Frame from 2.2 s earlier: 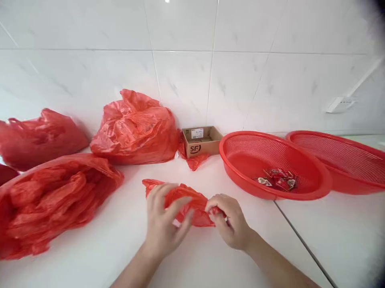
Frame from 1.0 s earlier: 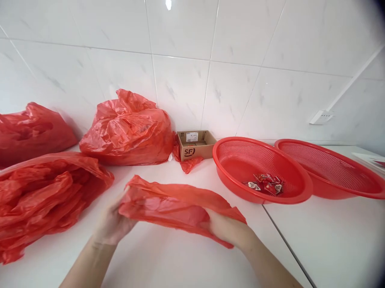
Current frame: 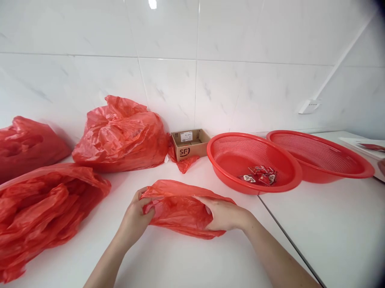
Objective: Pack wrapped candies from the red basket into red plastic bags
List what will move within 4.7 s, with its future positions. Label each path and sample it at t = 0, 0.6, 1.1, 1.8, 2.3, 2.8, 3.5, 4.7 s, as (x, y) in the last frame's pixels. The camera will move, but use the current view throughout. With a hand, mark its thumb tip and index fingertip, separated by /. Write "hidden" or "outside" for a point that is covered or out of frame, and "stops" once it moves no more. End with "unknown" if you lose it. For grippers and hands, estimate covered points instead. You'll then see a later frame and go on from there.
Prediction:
red plastic bag: (183, 210) (199, 236) (197, 230) (195, 234) (197, 231) (197, 231) (196, 235) (192, 231)
red plastic basket: (254, 163) (254, 163) (254, 163) (254, 163) (254, 163) (254, 163) (254, 163) (246, 178)
handful of red wrapped candies: hidden hidden (248, 182) (201, 198) (185, 238) stops
handful of red wrapped candies: hidden hidden hidden hidden (224, 179) (211, 187) (190, 200) (188, 225)
left hand: (156, 206)/(159, 210) (163, 213)/(168, 190) (159, 214)/(168, 192) (164, 212)/(170, 189) (164, 212)/(170, 188) (164, 211)/(170, 188) (163, 209)/(168, 187) (162, 208)/(166, 186)
right hand: (206, 231)/(191, 199) (244, 163)/(233, 153) (250, 194)/(242, 184) (202, 209)/(197, 196) (217, 174)/(214, 166) unknown

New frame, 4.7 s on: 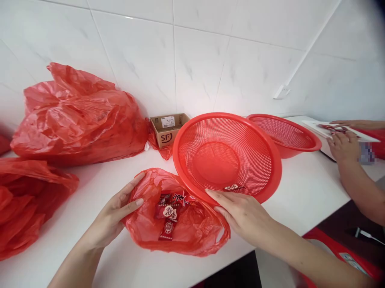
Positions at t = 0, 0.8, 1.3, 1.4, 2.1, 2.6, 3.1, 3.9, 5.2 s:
red plastic bag: (176, 214) (176, 212) (176, 214) (175, 216) (129, 256) hidden outside (151, 277) (164, 246)
dark red wrapped candy: (233, 188) (205, 172) (185, 220) (185, 220) hidden hidden hidden hidden hidden
left hand: (142, 197)/(145, 174) (143, 196)/(145, 172) (135, 190)/(134, 171) (131, 193)/(138, 188) unknown
right hand: (218, 207)/(205, 192) (204, 178)/(202, 168) (235, 218)/(224, 199) (227, 231)/(218, 210) (220, 128)/(214, 116) unknown

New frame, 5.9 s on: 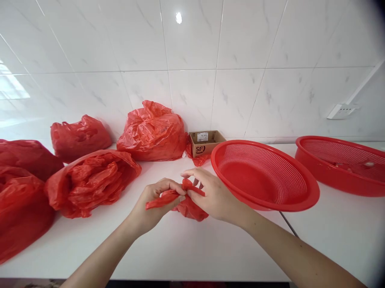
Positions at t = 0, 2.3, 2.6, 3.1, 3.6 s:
red plastic bag: (189, 204) outside outside hidden hidden
left hand: (183, 195)/(181, 196) outside outside unknown
right hand: (191, 192)/(184, 182) (183, 239)/(183, 245) (183, 239)/(183, 246) (184, 237)/(180, 245) (184, 237)/(179, 241)

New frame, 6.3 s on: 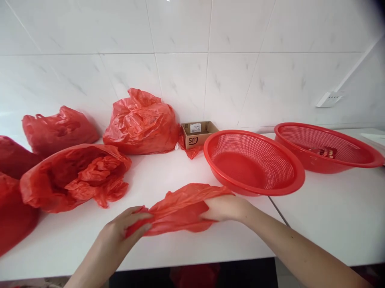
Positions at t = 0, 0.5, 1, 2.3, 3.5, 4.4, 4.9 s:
red plastic bag: (180, 210) (173, 215) (250, 223) (194, 215) (194, 212) (194, 208) (197, 209)
red plastic basket: (328, 148) (328, 148) (345, 126) (238, 156) stops
handful of red wrapped candies: hidden hidden hidden (248, 161) (193, 190) (192, 196) (192, 196)
handful of red wrapped candies: hidden hidden hidden (232, 152) (232, 152) (226, 155) (218, 148)
left hand: (147, 224)/(146, 218) (148, 189)/(145, 181) (233, 180)/(224, 166) (173, 184)/(174, 182) (166, 181)/(175, 179) (164, 181)/(170, 179) (165, 180)/(170, 177)

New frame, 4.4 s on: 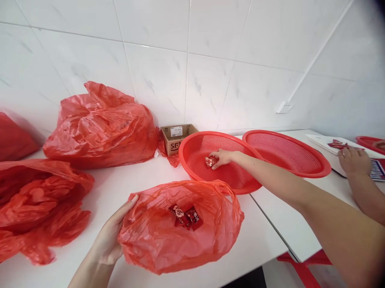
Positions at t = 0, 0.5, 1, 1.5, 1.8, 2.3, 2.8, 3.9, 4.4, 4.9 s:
red plastic bag: (182, 226) (185, 226) (181, 229) (175, 218) (170, 218) (150, 235) (172, 281) (180, 244) (169, 232) (171, 250)
handful of red wrapped candies: (212, 161) (205, 156) (188, 207) (187, 211) (187, 211) hidden hidden hidden hidden hidden
left hand: (144, 202)/(151, 198) (144, 201)/(150, 196) (143, 200)/(147, 197) (122, 209)/(132, 197) (123, 221)/(125, 206) unknown
right hand: (207, 156)/(212, 155) (196, 169)/(194, 167) (183, 210)/(182, 203) (235, 206)/(228, 200) (222, 230)/(232, 219) (261, 142)/(257, 152) unknown

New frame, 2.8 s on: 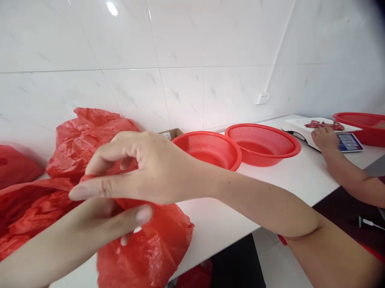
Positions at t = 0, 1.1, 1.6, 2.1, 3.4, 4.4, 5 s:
red plastic bag: (144, 244) (158, 225) (153, 221) (148, 239) (151, 252) (131, 265) outside
right hand: (59, 203)/(107, 201) (147, 188)/(134, 193) (181, 174)/(189, 184) (145, 201)/(147, 208) (155, 225)/(152, 220) (129, 244)/(120, 239) outside

